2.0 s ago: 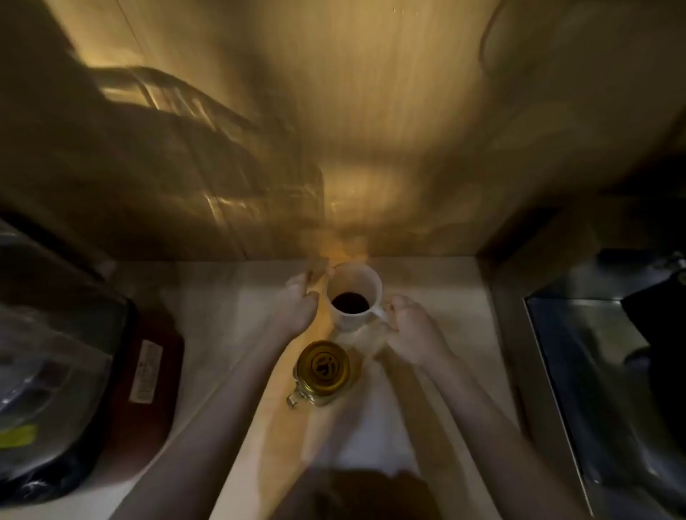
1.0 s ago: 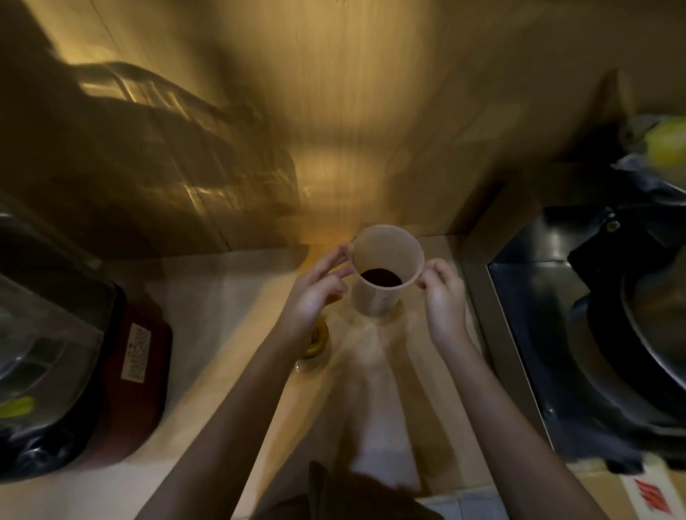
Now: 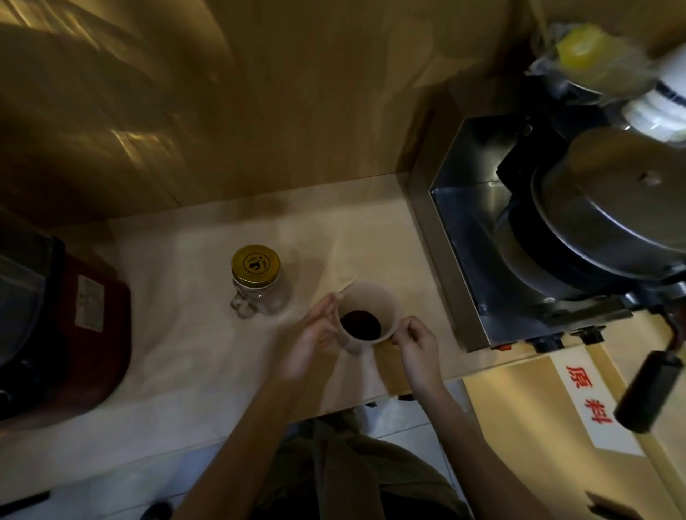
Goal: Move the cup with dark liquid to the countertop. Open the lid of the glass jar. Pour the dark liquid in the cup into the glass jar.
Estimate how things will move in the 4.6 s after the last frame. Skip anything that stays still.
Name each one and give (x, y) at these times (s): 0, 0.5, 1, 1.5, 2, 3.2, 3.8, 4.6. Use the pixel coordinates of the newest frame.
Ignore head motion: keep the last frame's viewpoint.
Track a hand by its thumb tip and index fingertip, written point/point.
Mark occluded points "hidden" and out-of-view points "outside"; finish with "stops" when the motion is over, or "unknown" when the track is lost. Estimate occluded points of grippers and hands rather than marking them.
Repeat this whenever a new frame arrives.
translucent plastic measuring cup: (364, 316) (368, 313) (367, 318) (367, 318) (367, 318) (367, 318) (356, 315) (295, 235)
gold metal jar lid: (255, 265) (255, 265) (255, 265) (260, 247) (295, 244) (281, 256) stops
left hand: (334, 327)/(338, 292) (322, 325)/(324, 297) (269, 303)/(218, 281) (273, 293)/(232, 272) (272, 295)/(234, 274) (269, 297)/(238, 268) stops
right hand: (396, 327)/(395, 338) (408, 310)/(397, 326) (284, 267)/(290, 226) (248, 262)/(248, 221) (287, 267)/(298, 231) (387, 284)/(376, 292) (391, 308)/(378, 312) (294, 189)/(305, 213)

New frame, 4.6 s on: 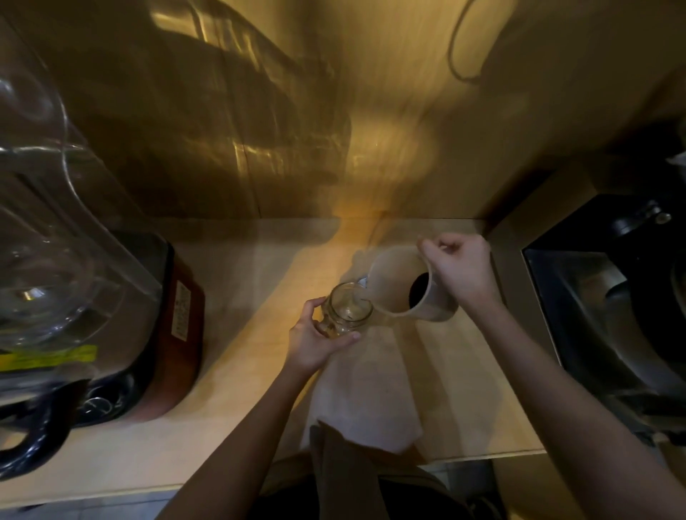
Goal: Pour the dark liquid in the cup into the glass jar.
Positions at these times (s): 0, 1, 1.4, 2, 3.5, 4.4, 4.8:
translucent plastic measuring cup: (411, 284) (399, 193) (394, 181) (414, 177) (428, 166) (433, 143) (438, 134)
glass jar with handle: (346, 310) (326, 273) (333, 264) (350, 267) (360, 262) (368, 252) (368, 249)
left hand: (360, 335)/(328, 300) (312, 217)/(309, 221) (296, 207)/(298, 236) (303, 209)/(299, 241) (310, 204)/(316, 232) (315, 198)/(326, 216) (316, 196)/(327, 215)
right hand: (419, 239)/(426, 264) (382, 115)/(402, 141) (370, 90)/(400, 124) (396, 88)/(424, 129) (391, 97)/(423, 134) (383, 73)/(419, 114) (381, 71)/(422, 108)

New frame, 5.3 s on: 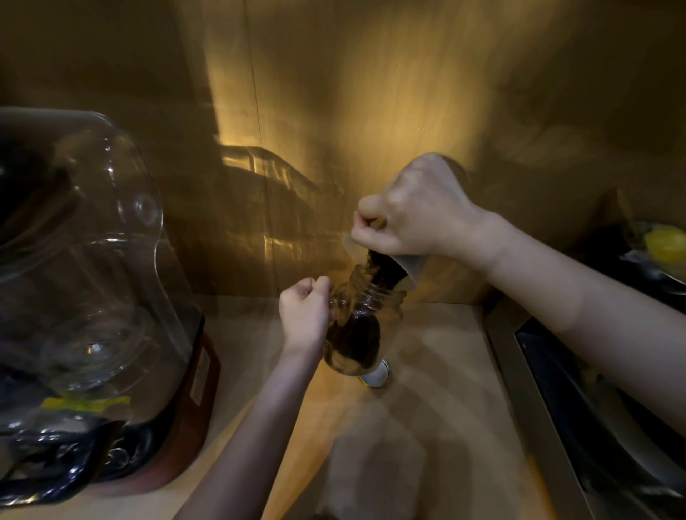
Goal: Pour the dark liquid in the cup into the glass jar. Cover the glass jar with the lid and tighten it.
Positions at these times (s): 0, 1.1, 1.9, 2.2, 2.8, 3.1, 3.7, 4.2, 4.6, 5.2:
translucent plastic measuring cup: (405, 236) (413, 227) (414, 219) (416, 212) (417, 206) (416, 208) (414, 321) (431, 353) stops
glass jar with handle: (362, 323) (367, 321) (367, 323) (368, 323) (367, 324) (371, 326) (361, 378) (367, 400) (373, 390) (349, 404)
left hand: (326, 280)/(332, 298) (331, 279)/(335, 297) (332, 280)/(337, 297) (331, 280)/(336, 298) (330, 279)/(337, 297) (334, 283)/(338, 300) (339, 334)/(344, 348) (340, 369)/(345, 391) (344, 373)/(346, 392) (308, 389)/(314, 397)
right hand: (360, 211)/(386, 228) (367, 210)/(392, 227) (365, 215)/(391, 228) (366, 221)/(394, 235) (358, 233)/(392, 240) (369, 231)/(403, 240) (421, 277)/(428, 299) (460, 342)/(457, 345) (464, 354)/(451, 361) (379, 390)/(379, 365)

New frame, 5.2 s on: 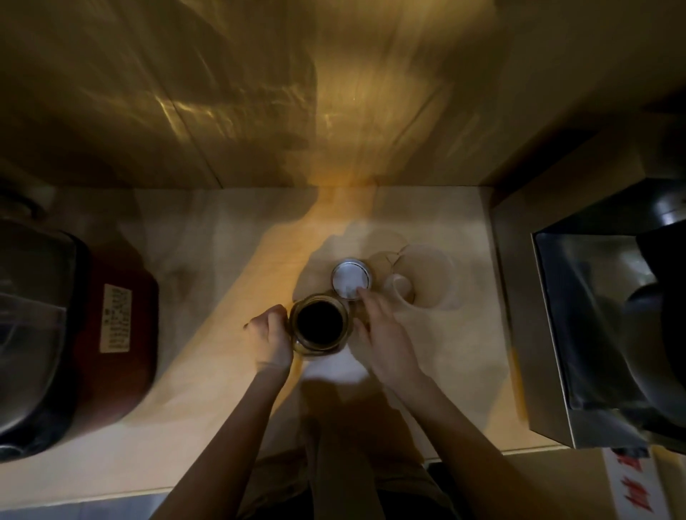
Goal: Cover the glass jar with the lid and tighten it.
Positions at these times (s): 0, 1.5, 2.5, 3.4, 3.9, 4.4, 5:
glass jar with handle: (320, 325) (312, 328) (305, 331) (306, 333) (306, 334) (307, 334) (313, 336)
gold metal jar lid: (350, 278) (343, 309) (311, 310) (317, 312) (315, 310) (315, 311) (320, 317)
left hand: (268, 316)/(280, 317) (317, 355)/(292, 296) (319, 357)/(293, 295) stops
right hand: (354, 314)/(356, 283) (329, 359)/(318, 267) (283, 344)/(307, 303) (303, 354)/(297, 296) (297, 349)/(306, 298) (300, 350)/(308, 300) (289, 341)/(347, 338)

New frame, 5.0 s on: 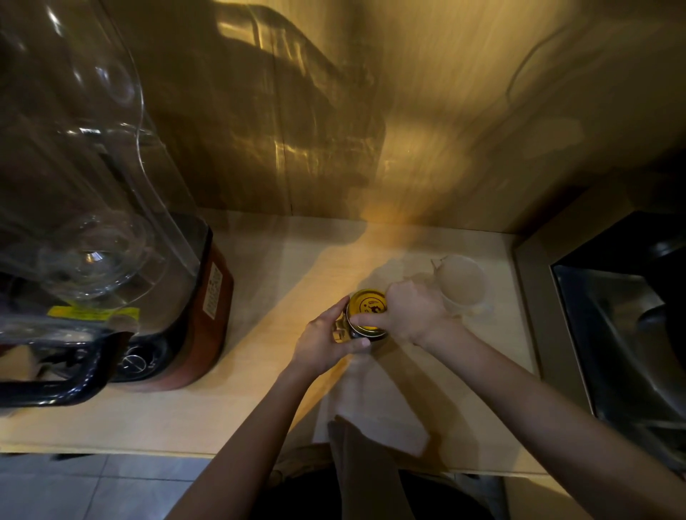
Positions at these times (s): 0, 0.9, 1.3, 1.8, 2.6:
right hand: (348, 315)/(395, 316) (362, 339)/(361, 288) (361, 327)/(404, 313) (377, 341)/(356, 275) (361, 328)/(372, 271)

